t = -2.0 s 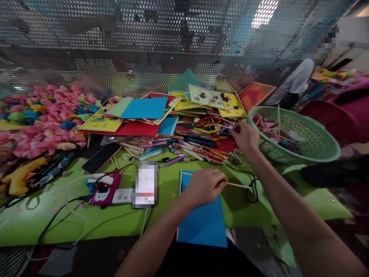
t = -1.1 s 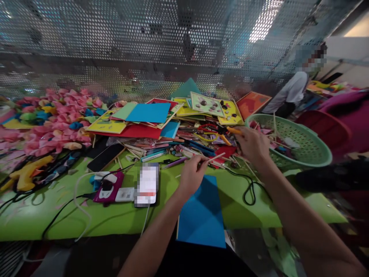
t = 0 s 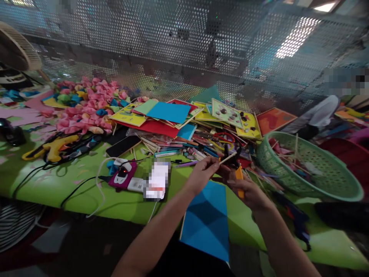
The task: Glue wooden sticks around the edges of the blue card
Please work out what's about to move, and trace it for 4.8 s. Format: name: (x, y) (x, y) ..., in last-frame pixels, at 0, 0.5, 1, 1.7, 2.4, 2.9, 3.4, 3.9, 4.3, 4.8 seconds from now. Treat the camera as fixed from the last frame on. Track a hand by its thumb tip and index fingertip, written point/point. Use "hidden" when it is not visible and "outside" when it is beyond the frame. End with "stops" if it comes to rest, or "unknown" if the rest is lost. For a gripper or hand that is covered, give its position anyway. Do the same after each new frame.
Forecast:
thin wooden stick: (224, 160) (221, 158) (221, 161) (218, 162) (205, 153) (207, 157) (219, 169) (207, 181) (205, 180) (207, 178)
orange-handled cutting pliers: hidden (235, 176) (233, 175) (236, 169) (226, 153) (214, 148) stops
left hand: (223, 160)/(219, 166) (219, 160)/(218, 165) (217, 164)/(217, 167) (217, 165)/(214, 168) (205, 155)/(208, 155) (206, 158)/(207, 153) (211, 170)/(213, 166) (193, 194)/(198, 187) (194, 193)/(198, 186) (201, 194)/(199, 181)

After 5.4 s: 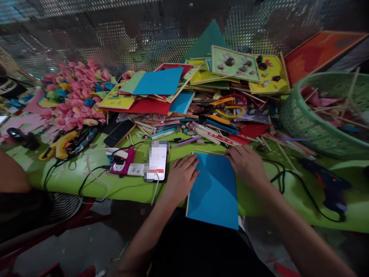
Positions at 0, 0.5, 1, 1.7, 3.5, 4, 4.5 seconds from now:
dark blue hot glue gun: (330, 184) (330, 184) (330, 184) (330, 184) hidden hidden (225, 163)
left hand: (199, 170)/(200, 160) (198, 170)/(200, 161) (201, 171)/(201, 156) (201, 171)/(200, 156) (199, 180)/(198, 166) stops

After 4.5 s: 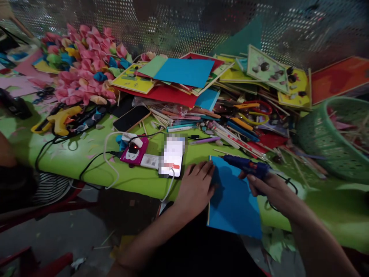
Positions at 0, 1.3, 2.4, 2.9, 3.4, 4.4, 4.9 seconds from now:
dark blue hot glue gun: (253, 168) (244, 167) (246, 167) (251, 168) stops
right hand: (245, 174)/(243, 182) (238, 173)/(247, 190) (238, 173)/(252, 193) (244, 175)/(255, 195) (244, 175)/(257, 196) (251, 176)/(253, 190) (245, 175)/(255, 195)

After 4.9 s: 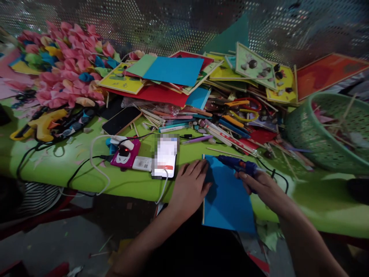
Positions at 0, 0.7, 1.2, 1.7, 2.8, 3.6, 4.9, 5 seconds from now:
dark blue hot glue gun: (243, 167) (245, 167) (249, 168) (251, 168) (255, 169) (262, 170) stops
right hand: (238, 172)/(248, 191) (239, 172)/(249, 191) (243, 172)/(254, 194) (245, 173)/(255, 193) (248, 174)/(252, 189) (256, 175)/(257, 190) (254, 173)/(250, 182) (256, 174)/(251, 182)

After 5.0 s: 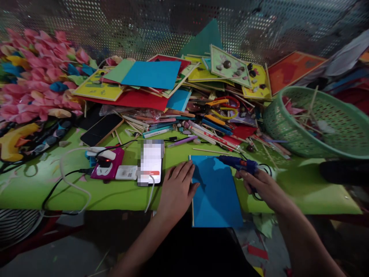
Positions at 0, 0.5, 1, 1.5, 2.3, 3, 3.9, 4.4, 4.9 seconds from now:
dark blue hot glue gun: (243, 165) (243, 166) (245, 166) (256, 167) (253, 168) (252, 168) (242, 166) (317, 173) (311, 174)
right hand: (239, 170)/(236, 178) (238, 171)/(239, 182) (241, 170)/(239, 178) (251, 170)/(247, 180) (247, 171)/(245, 181) (245, 171)/(244, 181) (236, 171)/(237, 182) (316, 169)/(297, 180) (313, 172)/(307, 184)

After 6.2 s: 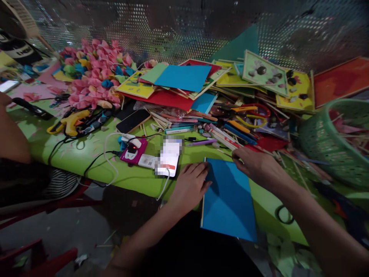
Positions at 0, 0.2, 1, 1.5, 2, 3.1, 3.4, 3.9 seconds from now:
thin wooden stick: (227, 154) (221, 160) (220, 161) (221, 161) (227, 160) stops
left hand: (211, 182)/(212, 169) (211, 182)/(212, 169) (211, 182)/(211, 169) (214, 181)/(213, 164) (214, 176)/(213, 161) (212, 175)/(212, 160) (212, 175)/(212, 161) (210, 171)/(212, 159)
right hand: (234, 158)/(235, 158) (236, 162)/(233, 162) (233, 163)/(228, 164) (233, 161)/(228, 162) (244, 160)/(239, 158) (244, 172)/(238, 162) stops

